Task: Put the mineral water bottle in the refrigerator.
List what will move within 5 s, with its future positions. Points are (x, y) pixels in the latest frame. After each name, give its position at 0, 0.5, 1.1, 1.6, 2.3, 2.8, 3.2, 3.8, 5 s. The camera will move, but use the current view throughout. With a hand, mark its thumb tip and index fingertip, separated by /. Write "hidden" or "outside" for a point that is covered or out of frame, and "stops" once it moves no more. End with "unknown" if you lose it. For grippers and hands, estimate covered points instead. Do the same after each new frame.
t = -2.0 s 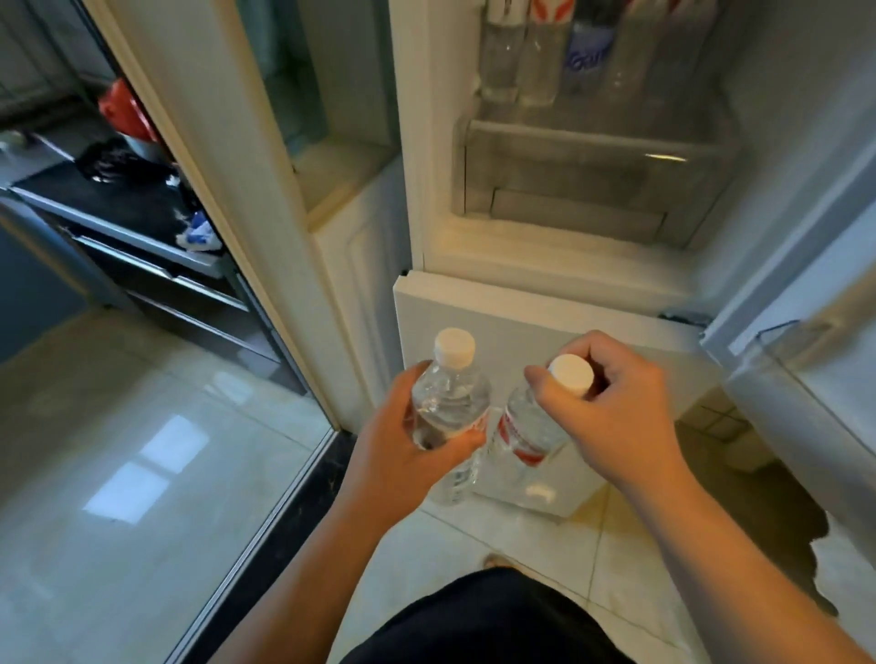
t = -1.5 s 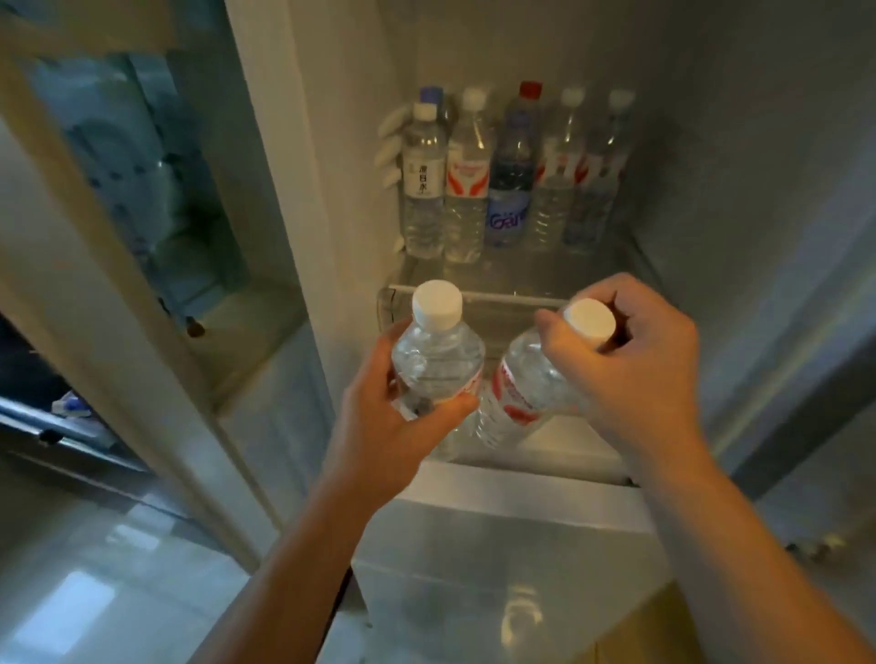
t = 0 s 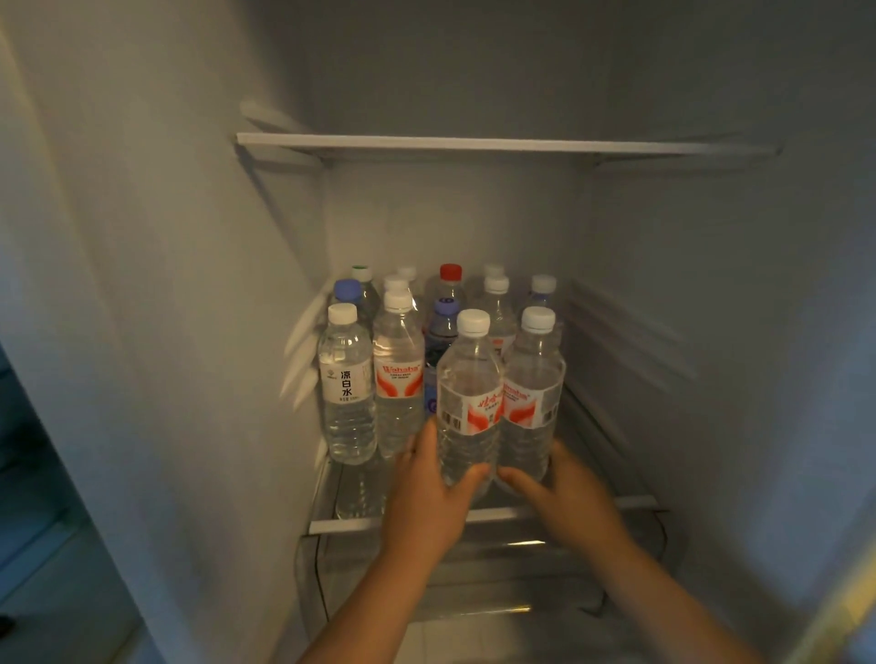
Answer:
clear water bottle with red-and-white label: (469, 404) (451, 378) (452, 379) (452, 379) (452, 379) (452, 379) hidden hidden hidden
clear water bottle with red-and-white label: (530, 400) (500, 376) (501, 374) (501, 374) (501, 374) (501, 374) hidden hidden hidden
left hand: (493, 464)/(456, 408) (440, 447)/(439, 455) (459, 455)/(442, 461) (482, 654)/(434, 583) unknown
right hand: (498, 467)/(514, 447) (502, 443)/(511, 446) (528, 467)/(529, 432) (514, 637)/(530, 545) outside unknown

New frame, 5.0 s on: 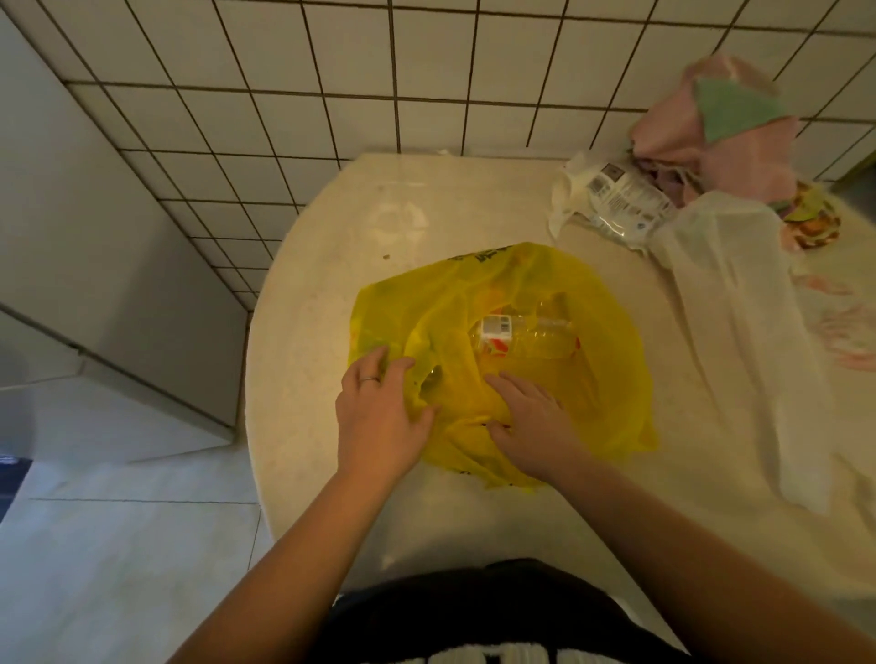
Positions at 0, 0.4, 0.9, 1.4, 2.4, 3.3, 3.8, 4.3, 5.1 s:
yellow plastic bag: (504, 359) (502, 363) (502, 367) (485, 363) (478, 352) (487, 335) (493, 346) (500, 343) (500, 343)
blue-capped water bottle with blue label: hidden hidden hidden (384, 333) (384, 333) (384, 333) (384, 333) (388, 330) (349, 370)
left hand: (436, 405)/(411, 358) (426, 407)/(410, 362) (426, 369)/(407, 374) (328, 360)/(316, 365) (332, 300)/(324, 309) (353, 351)/(369, 328) (340, 423)/(359, 418) (420, 347)/(364, 311) (356, 366)/(347, 359)
right hand: (488, 419)/(488, 372) (468, 419)/(467, 420) (452, 289)/(451, 282) (427, 291)/(412, 254) (415, 252)/(411, 254) (400, 327)/(388, 311) (412, 412)/(412, 419) (425, 346)/(432, 313) (394, 328)/(429, 290)

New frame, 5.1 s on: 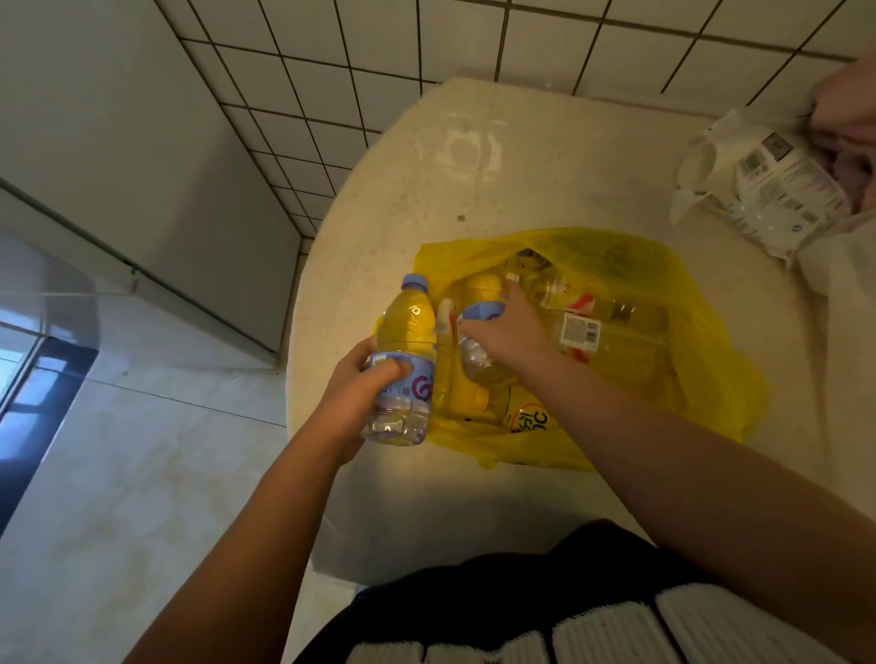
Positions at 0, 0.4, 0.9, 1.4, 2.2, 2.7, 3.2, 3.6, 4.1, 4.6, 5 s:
blue-capped water bottle with blue label: (404, 364) (412, 400) outside outside outside outside outside outside outside outside outside
blue-capped water bottle with blue label: (483, 326) (543, 366) (593, 591) outside outside outside outside outside outside outside outside
left hand: (414, 365)/(403, 348) (407, 397)/(438, 395) outside/(456, 621) outside outside outside outside outside outside outside outside
right hand: (461, 318)/(509, 275) (526, 366)/(488, 373) outside/(534, 605) outside outside outside outside outside outside outside outside

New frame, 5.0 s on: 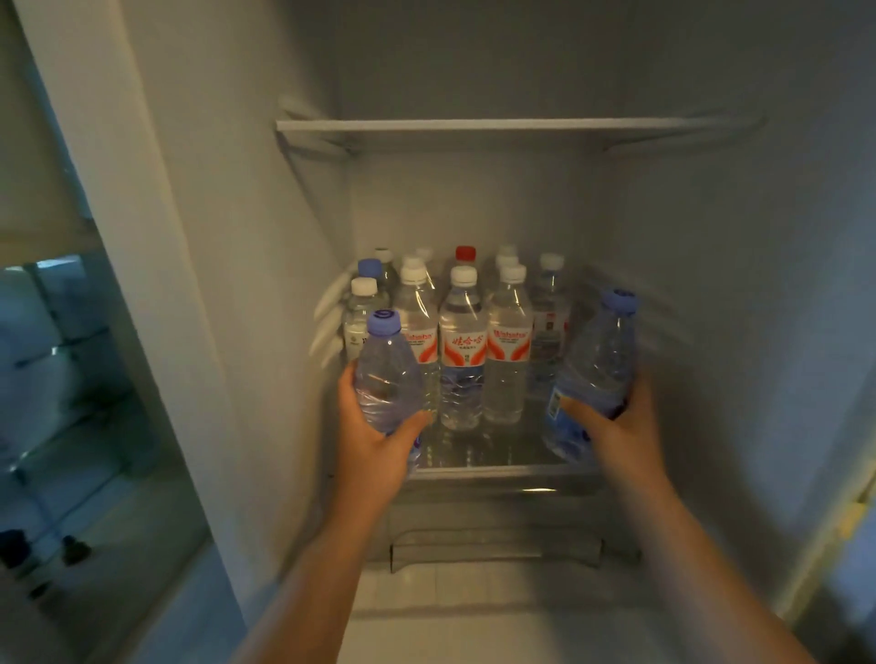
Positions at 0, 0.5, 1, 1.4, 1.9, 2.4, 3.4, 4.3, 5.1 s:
blue-capped water bottle with blue label: (390, 390) (369, 386) (362, 380) (360, 380) (356, 388) (356, 388) hidden hidden hidden
blue-capped water bottle with blue label: (593, 379) (571, 377) (554, 358) (554, 356) (556, 364) (556, 364) hidden hidden hidden
left hand: (423, 418)/(375, 365) (400, 425)/(339, 376) (373, 451)/(377, 443) (370, 454)/(378, 451) (421, 534)/(412, 489) outside unknown
right hand: (562, 401)/(600, 359) (545, 419)/(571, 383) (546, 406)/(556, 387) (546, 404)/(557, 378) (516, 489)/(536, 444) outside unknown

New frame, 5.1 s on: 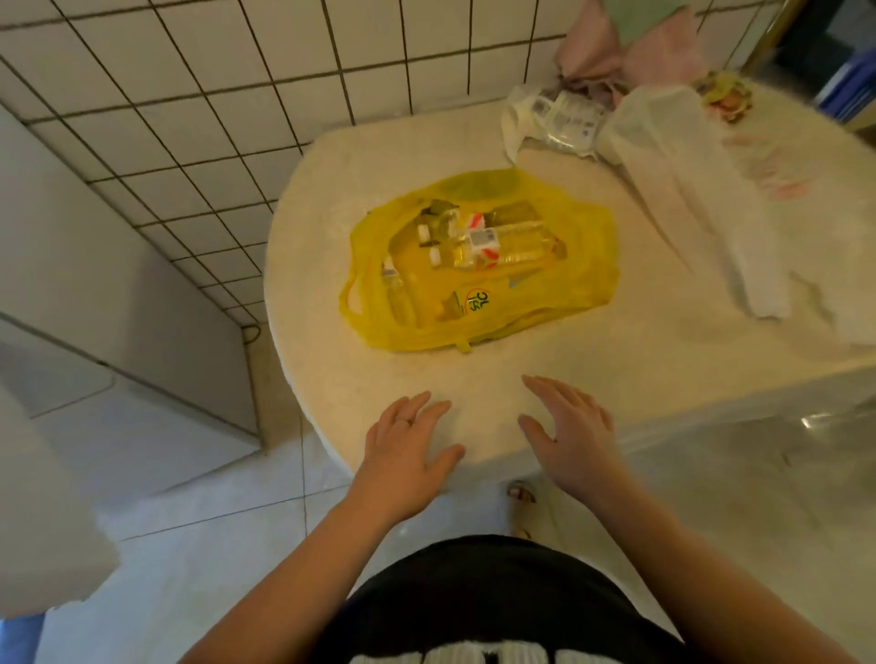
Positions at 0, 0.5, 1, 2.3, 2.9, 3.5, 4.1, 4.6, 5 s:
yellow-labelled drink bottle: (482, 297) (482, 297) (491, 292) (462, 267) (405, 507) outside outside outside outside
clear water bottle with red-and-white label: (493, 248) (493, 248) (486, 240) (597, 148) (494, 425) outside outside outside outside
left hand: (459, 442)/(448, 397) (497, 312)/(473, 298) (490, 299)/(488, 313) (443, 250)/(441, 255) (391, 477)/(419, 466) outside outside outside outside
right hand: (523, 416)/(525, 375) (531, 275)/(522, 249) (484, 246)/(474, 234) (607, 111)/(587, 120) (458, 390)/(447, 423) outside outside outside outside

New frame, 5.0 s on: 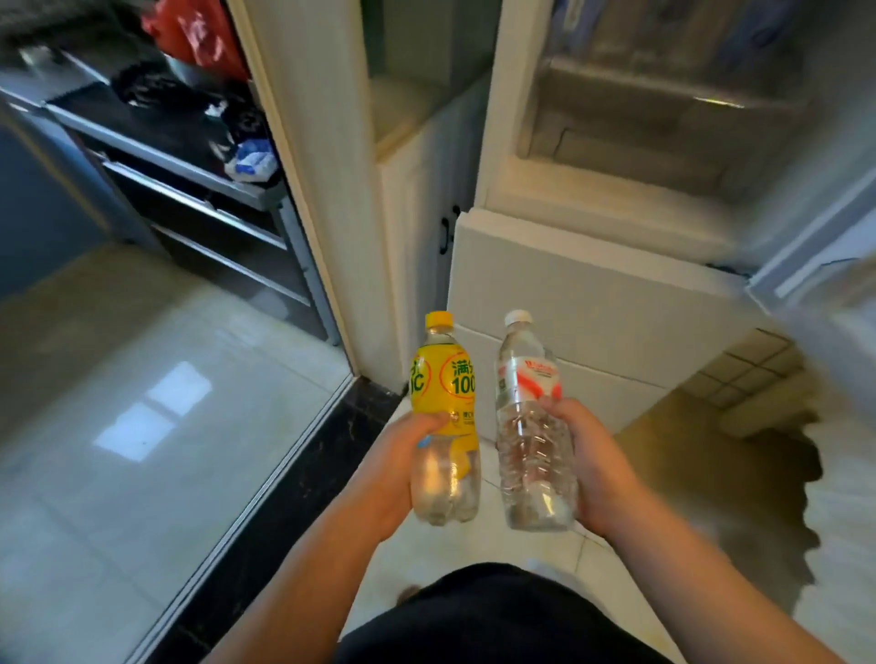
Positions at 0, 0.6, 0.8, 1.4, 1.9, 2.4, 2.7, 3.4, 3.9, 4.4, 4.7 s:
yellow-labelled drink bottle: (443, 418) (671, 116) (725, 27) outside outside outside outside outside outside hidden hidden
clear water bottle with red-and-white label: (532, 420) (752, 133) (814, 30) outside outside outside outside outside outside hidden hidden
left hand: (457, 424)/(465, 422) (651, 187)/(635, 165) (698, 116)/(676, 88) outside outside (635, 43)/(609, 25) (631, 47)/(610, 35) (604, 159)/(586, 126) (591, 326)/(578, 274) (628, 597)/(600, 518) outside
right hand: (530, 409)/(511, 408) (699, 184)/(736, 151) (748, 94)/(817, 55) outside (694, 1)/outside (674, 28)/(679, 11) (675, 29)/(680, 17) (645, 163)/(673, 121) (641, 346)/(653, 310) (686, 594)/(689, 537) outside

